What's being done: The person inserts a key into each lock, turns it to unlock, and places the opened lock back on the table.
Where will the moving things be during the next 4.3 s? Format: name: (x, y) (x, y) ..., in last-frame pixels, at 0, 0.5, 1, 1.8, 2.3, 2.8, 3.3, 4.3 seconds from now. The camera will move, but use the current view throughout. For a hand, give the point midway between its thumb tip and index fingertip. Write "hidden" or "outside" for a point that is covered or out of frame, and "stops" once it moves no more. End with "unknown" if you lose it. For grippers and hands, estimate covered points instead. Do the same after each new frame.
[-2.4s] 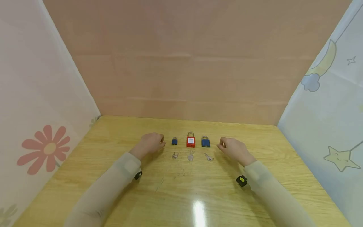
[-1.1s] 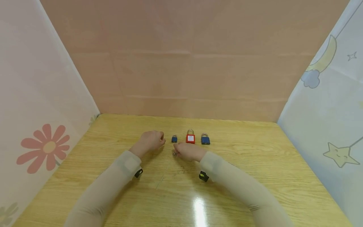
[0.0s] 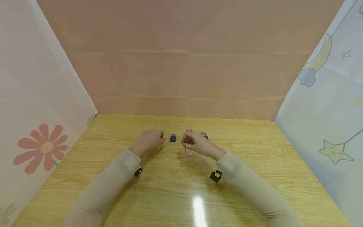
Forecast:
small blue padlock: (173, 138) (173, 138) (173, 138) (173, 138) (174, 137) (175, 135) (178, 133) (179, 133)
left hand: (164, 141) (165, 141) (165, 141) (171, 137) (174, 140) (177, 139) (182, 131) (180, 132)

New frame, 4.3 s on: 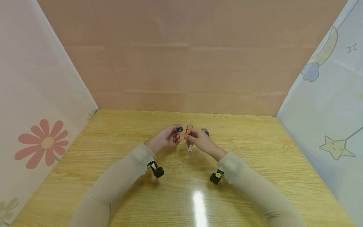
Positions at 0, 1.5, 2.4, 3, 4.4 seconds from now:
small keys on a ring: (186, 140) (184, 134) (187, 140) (181, 133) (181, 132)

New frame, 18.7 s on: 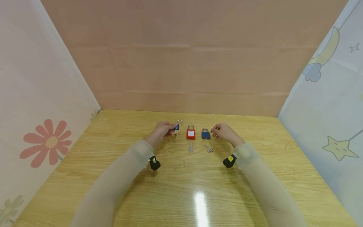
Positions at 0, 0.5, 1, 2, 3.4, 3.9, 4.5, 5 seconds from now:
long silver keys on a ring: (191, 148) (191, 148) (191, 148) (191, 148) hidden (188, 146) (202, 134) (202, 136)
right hand: (215, 131) (210, 132) (211, 131) (213, 131) (193, 152) (192, 154) (204, 137) (205, 140)

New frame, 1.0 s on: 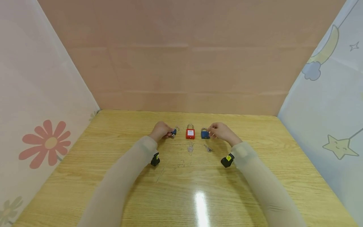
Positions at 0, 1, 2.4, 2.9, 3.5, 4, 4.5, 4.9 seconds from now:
long silver keys on a ring: (191, 148) (191, 148) hidden (188, 146) (201, 133) stops
left hand: (175, 132) (173, 130) (178, 133) (178, 133) (177, 133) (182, 131) (189, 130) (195, 133)
right hand: (211, 131) (213, 131) (193, 151) (192, 154) (204, 137) stops

